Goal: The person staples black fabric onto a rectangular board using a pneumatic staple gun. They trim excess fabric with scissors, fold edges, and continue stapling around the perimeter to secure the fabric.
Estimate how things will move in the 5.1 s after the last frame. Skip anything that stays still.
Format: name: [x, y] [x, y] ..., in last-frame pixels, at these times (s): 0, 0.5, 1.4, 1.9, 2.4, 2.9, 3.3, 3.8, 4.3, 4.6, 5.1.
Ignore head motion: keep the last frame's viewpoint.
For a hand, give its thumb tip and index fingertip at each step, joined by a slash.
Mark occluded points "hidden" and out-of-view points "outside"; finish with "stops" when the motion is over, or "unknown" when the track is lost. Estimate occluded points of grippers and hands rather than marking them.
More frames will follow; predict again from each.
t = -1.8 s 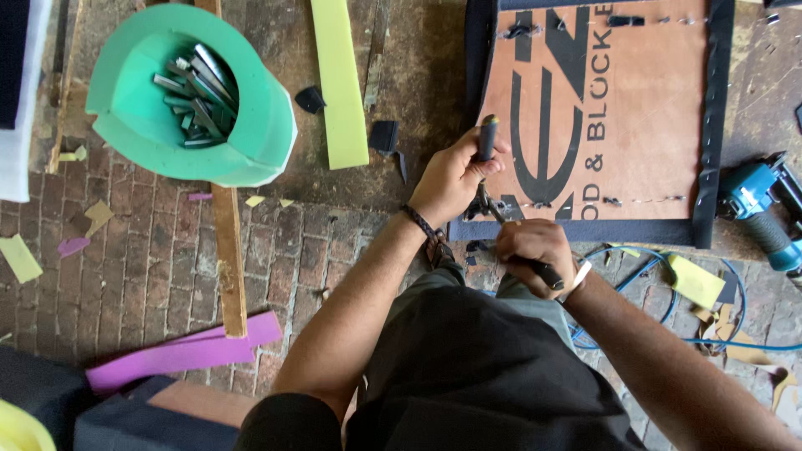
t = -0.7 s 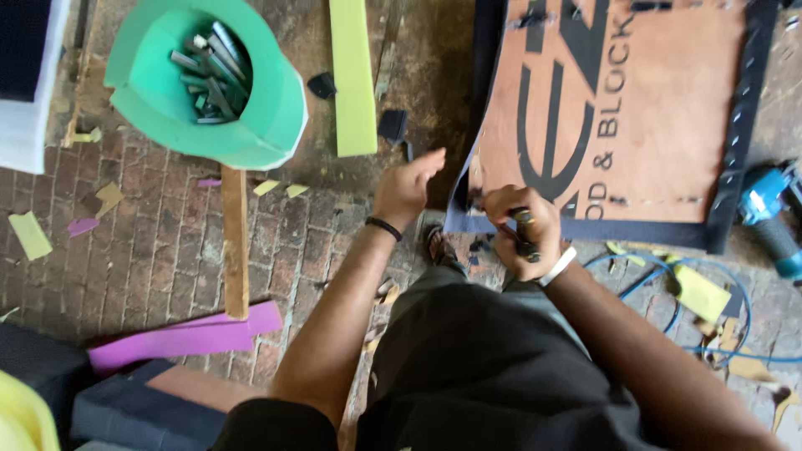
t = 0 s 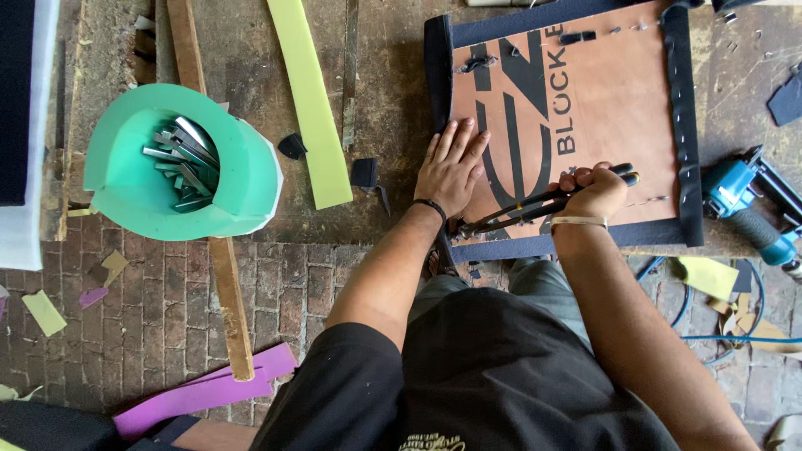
plywood board with black fabric: [566, 129] [562, 117] [543, 139] [531, 160] [531, 160] [531, 160] [531, 160] [574, 121] [597, 55] [601, 29] [593, 35]
long-handled metal pincers: [539, 204] [538, 191] [510, 231] [470, 263] [465, 254] [456, 284] [470, 295] [549, 212] [596, 202] [596, 204] [608, 197]
left hand: [482, 164]/[488, 131] [484, 158]/[489, 125] [466, 224]/[462, 210] [468, 239]/[464, 236] [445, 225]/[436, 206] [451, 264]/[426, 219] [464, 271]/[461, 238] [496, 147]/[486, 107] [493, 131]/[476, 94] [494, 125]/[473, 89] [498, 122]/[475, 88]
right hand: [591, 173]/[602, 167] [595, 147]/[597, 149] [520, 259]/[560, 145] [476, 317]/[487, 209] [471, 330]/[448, 227] [434, 325]/[436, 258] [451, 317]/[434, 295] [575, 209]/[569, 186] [639, 203]/[648, 177] [640, 231]/[649, 196] [648, 189]/[661, 158]

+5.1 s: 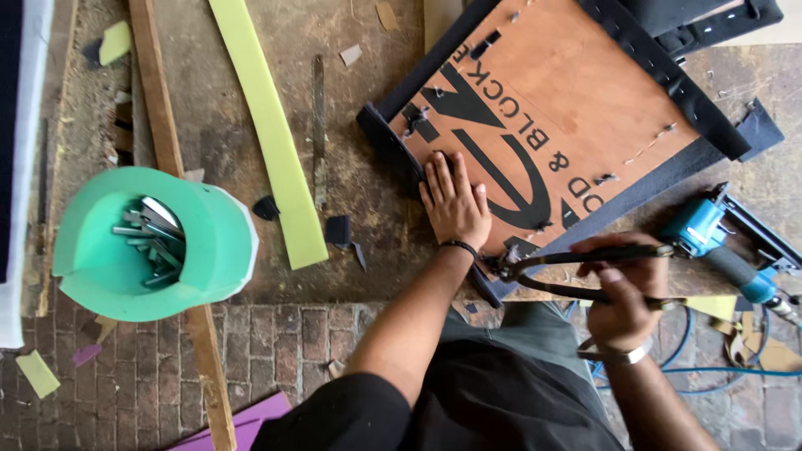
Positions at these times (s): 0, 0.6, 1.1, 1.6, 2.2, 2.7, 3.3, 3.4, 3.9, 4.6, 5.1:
plywood board with black fabric: [545, 129] [551, 158] [547, 169] [547, 169] [581, 131] [579, 117] [540, 141] [543, 148] [543, 148] [550, 146] [557, 142]
long-handled metal pincers: [574, 273] [583, 296] [533, 320] [549, 301] [595, 296] [598, 339] [710, 364] [688, 345] [671, 347] [593, 305] [582, 315]
left hand: [479, 181]/[455, 150] [515, 274]/[508, 265] [488, 265]/[494, 263] [493, 252]/[491, 262] [533, 175]/[526, 135] [541, 173]/[531, 132] [504, 192]/[509, 173] [500, 213]/[507, 200] [528, 301]/[533, 295] [480, 248]/[484, 215] [474, 254]/[487, 216]
right hand: [610, 269]/[624, 236] [587, 348]/[680, 256] [515, 380]/[591, 287] [547, 307]/[564, 290] [617, 326]/[626, 306] [597, 360]/[612, 343] [801, 433]/outside [753, 401]/[800, 266] [781, 416]/[788, 250] [610, 354]/[625, 228] [578, 376]/[615, 263]

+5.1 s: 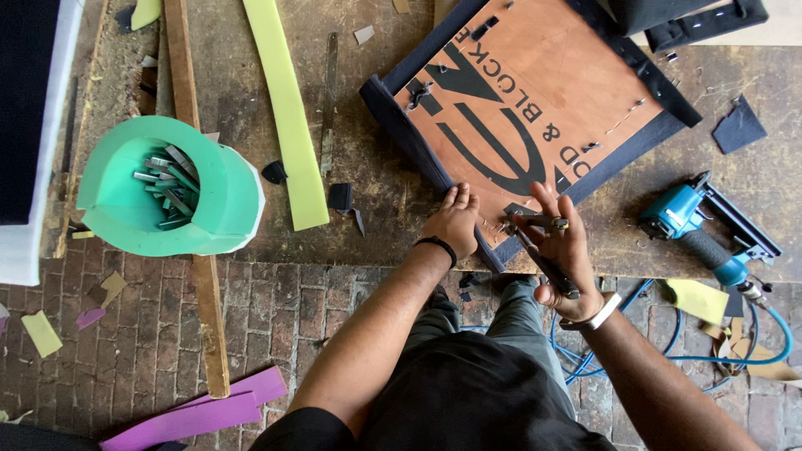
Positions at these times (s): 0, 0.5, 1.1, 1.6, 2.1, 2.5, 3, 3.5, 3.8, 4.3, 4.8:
long-handled metal pincers: [536, 241] [529, 233] [600, 223] [564, 217] [545, 215] [513, 270] [543, 227] [535, 243] [601, 190] [558, 206] [509, 219]
left hand: [457, 223]/[471, 190] [457, 222]/[471, 190] [461, 229]/[472, 189] [458, 223]/[474, 186] [460, 222]/[475, 187] [462, 233]/[475, 189] [459, 224]/[472, 185] [459, 227]/[473, 184] [464, 230]/[477, 190] [474, 220]/[468, 193] [475, 223]/[446, 183]
right hand: [532, 294]/[564, 195] [528, 247]/[523, 232] [660, 232]/[660, 164] [605, 209]/[590, 203] [578, 227]/[568, 149] [503, 321]/[485, 257] [564, 258]/[566, 175] [539, 245]/[532, 235] [701, 169]/[689, 169] [571, 226]/[555, 142] [517, 244]/[470, 192]

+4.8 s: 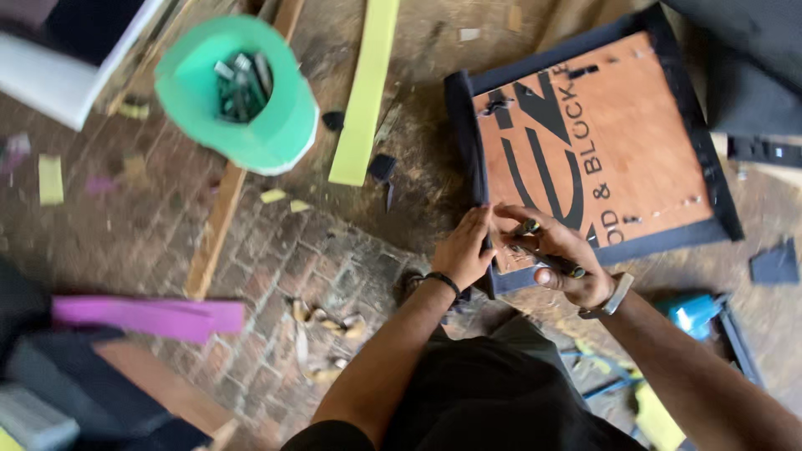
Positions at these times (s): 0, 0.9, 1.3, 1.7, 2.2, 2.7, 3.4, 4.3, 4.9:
plywood board with black fabric: [589, 157] [590, 135] [586, 130] [587, 131] [592, 140] [581, 137] [585, 139] [585, 104] [711, 116]
long-handled metal pincers: [536, 247] [511, 243] [503, 240] [506, 217] [632, 169] [700, 282] outside outside outside
left hand: [492, 248]/[483, 200] [510, 249]/[472, 206] [511, 250]/[472, 207] [507, 247]/[473, 207] [511, 252]/[474, 209] [521, 246]/[524, 239] [492, 226]/[470, 213] [515, 72]/[507, 63] [596, 178]/[585, 160]
right hand: [534, 273]/[509, 208] [528, 267]/[487, 205] [518, 268]/[479, 205] [500, 205]/[490, 207] [667, 120]/[658, 115] [797, 239]/[741, 243] [796, 260]/outside [589, 261]/[587, 255] [573, 223]/[607, 157]

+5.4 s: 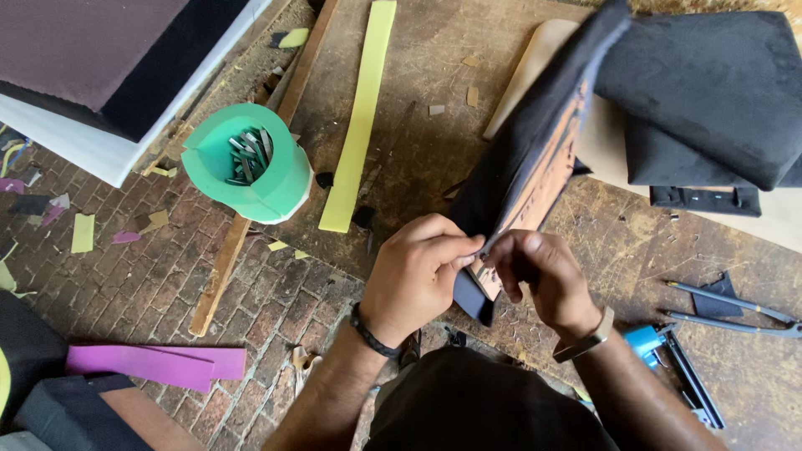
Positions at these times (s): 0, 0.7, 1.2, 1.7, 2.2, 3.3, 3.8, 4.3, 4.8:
plywood board with black fabric: [536, 175] [555, 170] [558, 174] [556, 176] [570, 176] [573, 184] [574, 181] [589, 178] [609, 177]
blue pneumatic staple gun: [664, 363] [664, 363] [664, 363] [640, 357] [551, 267] [652, 190] [643, 180] [635, 210] [597, 244]
left hand: [471, 249]/[480, 242] [466, 181]/[483, 142] [481, 231]/[467, 178] [480, 229]/[473, 167] [489, 244]/[497, 166] [566, 157]/[594, 79] [561, 182]/[599, 73] [532, 208]/[551, 122] [513, 260]/[550, 122]
right hand: [525, 234]/[489, 260] [478, 246]/[471, 258] [513, 275]/[509, 286] [620, 371]/[658, 352] [539, 304]/[545, 264] [639, 226]/[652, 175] [624, 213]/[627, 174] [614, 244]/[608, 212] [579, 275]/[584, 235]

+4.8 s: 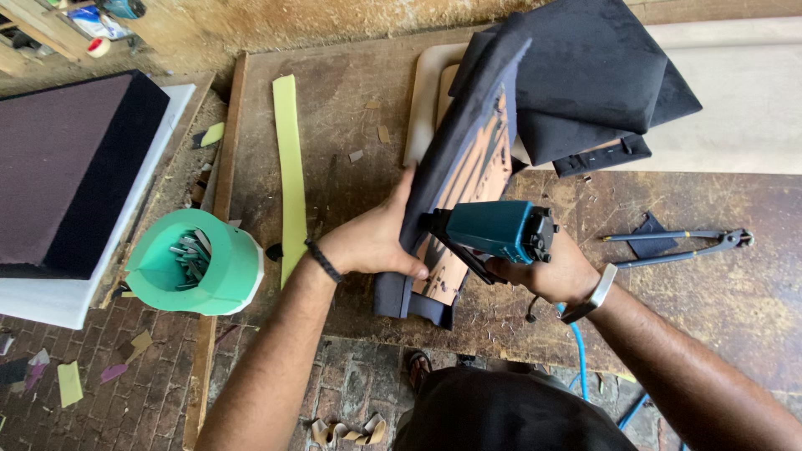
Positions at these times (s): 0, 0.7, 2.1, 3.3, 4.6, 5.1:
plywood board with black fabric: [466, 182] [426, 238] [436, 284] [441, 290] [450, 287] [448, 291]
blue pneumatic staple gun: [493, 236] [614, 308] [607, 304] stops
brass-handled scissors: hidden hidden [432, 180] [418, 241] [385, 249] [361, 311]
left hand: [427, 276]/[411, 150] [345, 246]/[345, 248] [365, 300]/[350, 292] [342, 294]/[340, 285] [353, 257]/[352, 254] [344, 273]/[340, 271]
right hand: [492, 267]/[484, 230] [600, 336]/[598, 294] [490, 238]/[492, 217] [444, 267]/[465, 254] [422, 253]/[431, 242] [395, 329]/[407, 353]

